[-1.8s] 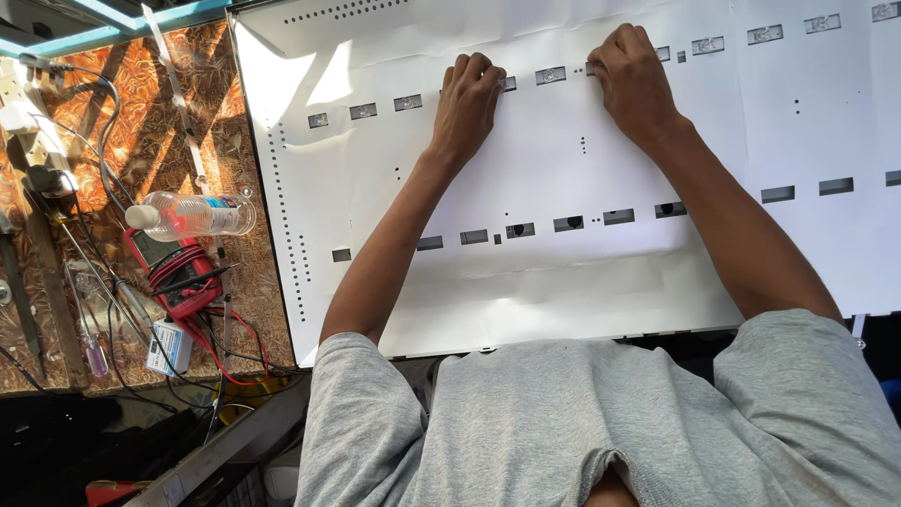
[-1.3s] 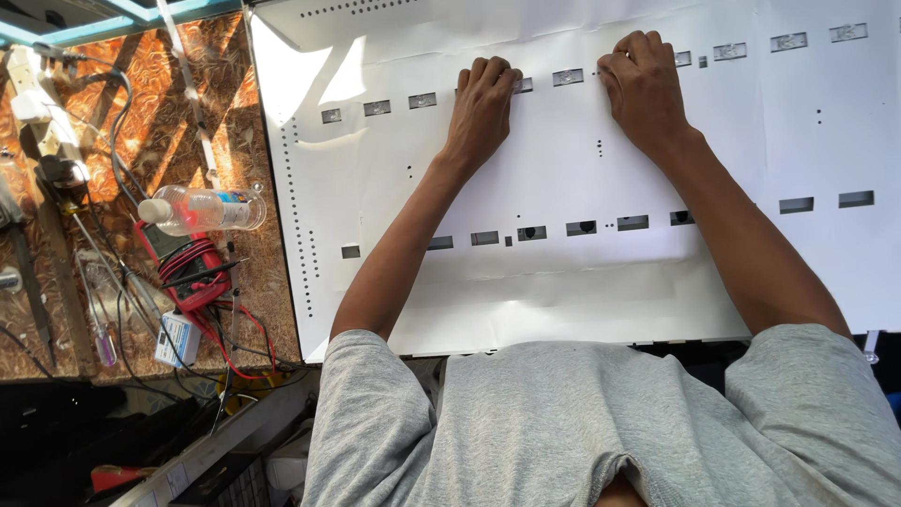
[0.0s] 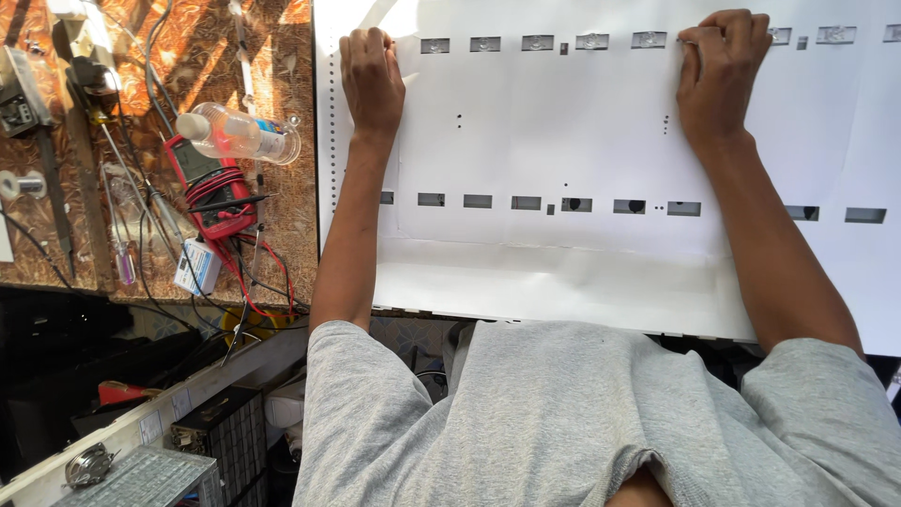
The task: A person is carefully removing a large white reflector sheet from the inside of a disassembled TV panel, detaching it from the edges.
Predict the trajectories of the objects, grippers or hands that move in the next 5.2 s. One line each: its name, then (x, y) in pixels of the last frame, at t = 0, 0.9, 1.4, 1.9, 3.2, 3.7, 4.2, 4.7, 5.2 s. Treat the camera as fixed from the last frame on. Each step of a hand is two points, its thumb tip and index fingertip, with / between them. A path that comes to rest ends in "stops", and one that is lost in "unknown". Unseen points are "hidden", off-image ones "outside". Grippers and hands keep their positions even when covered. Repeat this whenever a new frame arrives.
large white reflector sheet: (676, 141) (676, 141) (676, 141) (676, 141) (676, 141) (676, 141) (613, 152) (594, 138) (594, 147)
left hand: (386, 51)/(389, 49) (387, 51)/(390, 40) (394, 49)/(390, 29) (467, 104)/(448, 63) (509, 244)/(515, 197) (523, 307)/(531, 242) (533, 310)/(538, 297) (479, 303)/(488, 294) (407, 235)/(413, 223)
right hand: (699, 48)/(684, 43) (700, 49)/(685, 43) (700, 53)/(686, 44) (643, 120)/(657, 80) (757, 266)/(831, 218) (725, 293)/(779, 247) (595, 318)/(591, 303) (640, 269)/(634, 270) (619, 307)/(610, 304)

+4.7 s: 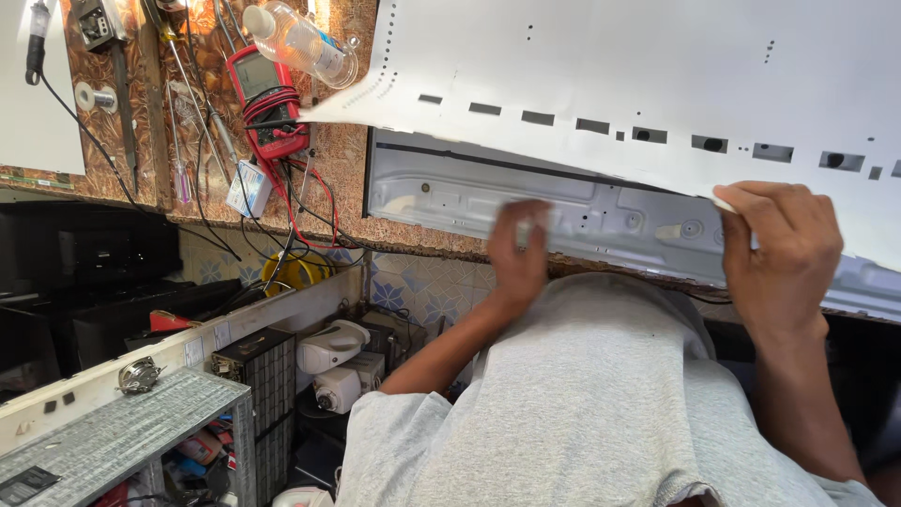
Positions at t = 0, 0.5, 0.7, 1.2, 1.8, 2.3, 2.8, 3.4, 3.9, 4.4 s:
large white reflector sheet: (676, 77) (677, 85) (675, 93) (676, 100) (684, 101) stops
left hand: (538, 227)/(550, 218) (462, 170)/(468, 159) (466, 192)/(475, 181) (372, 199)/(338, 182) (445, 128)/(446, 118) (446, 121)/(444, 117) (444, 117)/(440, 118) (441, 122)/(440, 119) (490, 133)/(487, 132) (496, 137)/(486, 136)
right hand: (726, 201)/(719, 200) (693, 246)/(684, 240) (676, 263)/(668, 252) (668, 274)/(653, 259) (662, 271)/(648, 254) (636, 249)/(636, 224) (515, 145)/(516, 139) (504, 133)/(504, 130) (610, 128)/(604, 120) (634, 221)/(648, 211)

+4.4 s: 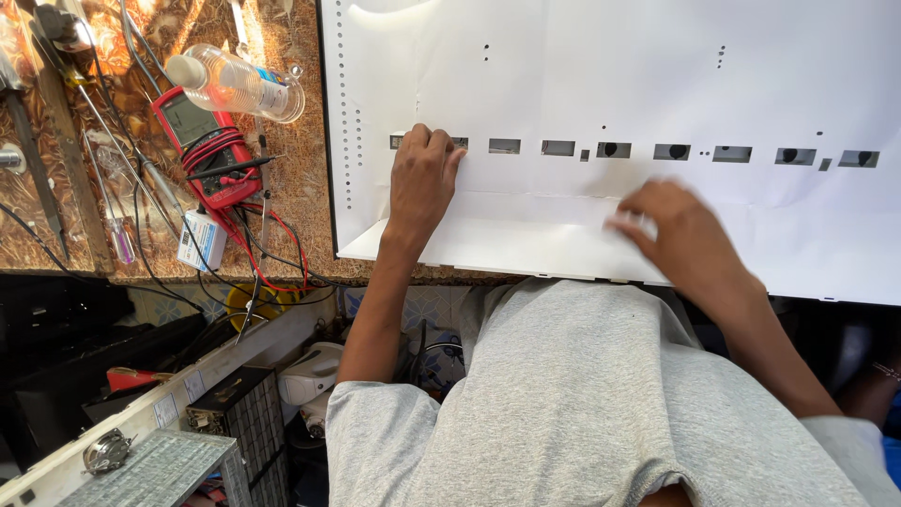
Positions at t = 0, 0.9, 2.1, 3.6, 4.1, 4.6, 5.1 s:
large white reflector sheet: (655, 106) (675, 99) (643, 109) (627, 107) (578, 97) (676, 88) (676, 88)
left hand: (463, 160)/(452, 160) (578, 238)/(595, 234) (582, 267)/(596, 264) (405, 163)/(398, 150) (408, 159)/(403, 146) (410, 156)/(403, 149) (406, 155)/(395, 153)
right hand: (614, 234)/(625, 221) (612, 267)/(625, 259) (714, 174)/(708, 183) (682, 191)/(671, 187) unknown

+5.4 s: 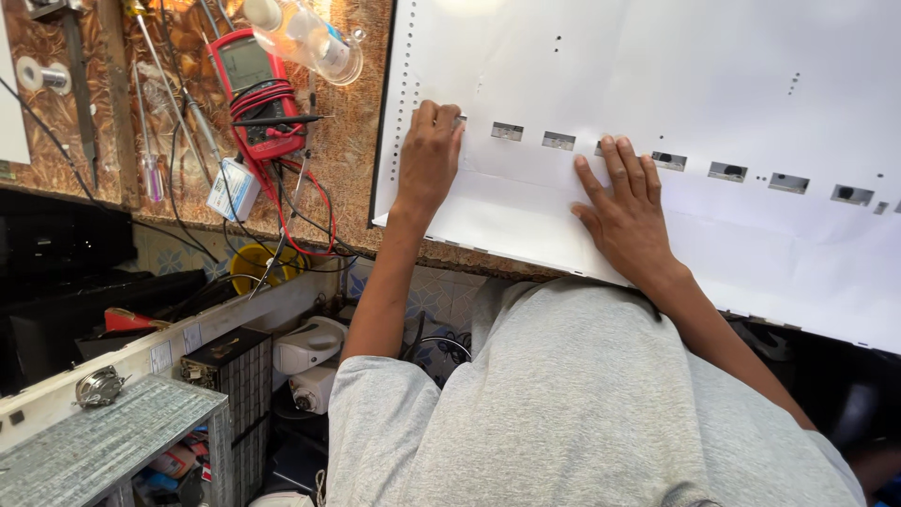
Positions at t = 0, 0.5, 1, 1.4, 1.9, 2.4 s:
long flat metal blade: (81, 122) (81, 122) (75, 116) (79, 97) (85, 135) (90, 184)
left hand: (459, 134)/(459, 123) (152, 162)/(183, 161) (96, 175)/(75, 165) (100, 186)/(106, 184) (66, 235)/(68, 224) (71, 348)/(64, 337)
right hand: (575, 215)/(576, 168) (605, 195)/(604, 170) (619, 169)/(615, 164) (611, 178)/(602, 162) (627, 196)/(619, 178) (609, 226)/(607, 206)

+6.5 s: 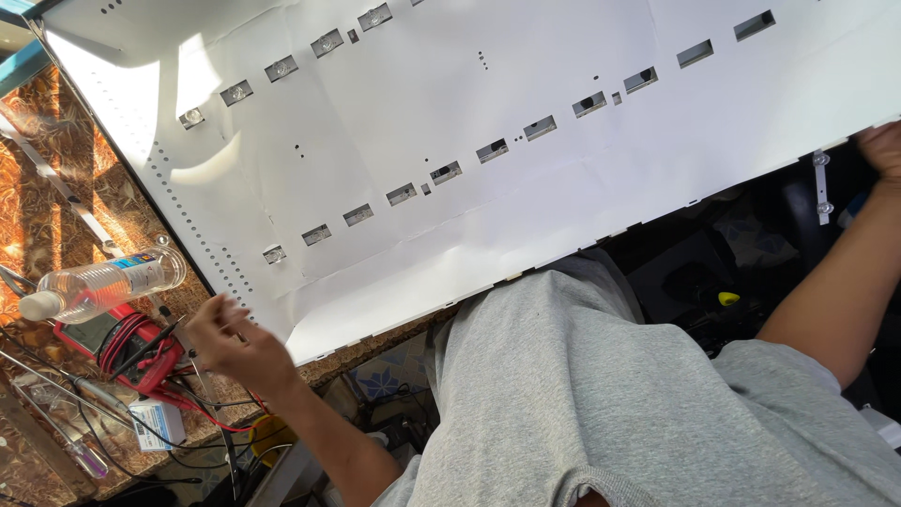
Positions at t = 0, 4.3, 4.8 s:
LED backlight strip: (358, 215) (492, 142) (494, 144)
left hand: (222, 316)/(218, 302) (272, 259)/(263, 255) (272, 259)/(264, 255)

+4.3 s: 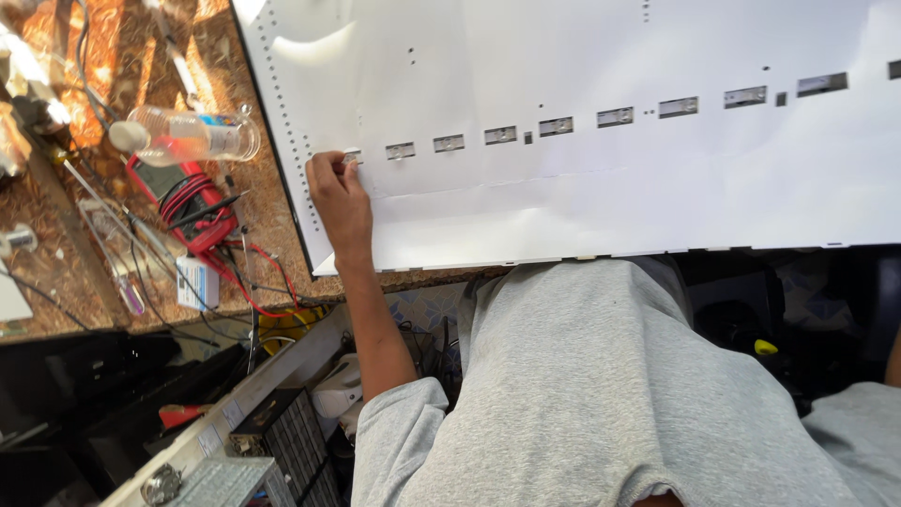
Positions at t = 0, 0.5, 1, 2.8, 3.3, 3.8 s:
left hand: (351, 171)/(345, 165) (351, 171)/(345, 164) (350, 169)/(345, 166) (466, 155)/(467, 143) (478, 155)/(477, 144) (476, 153)/(477, 143)

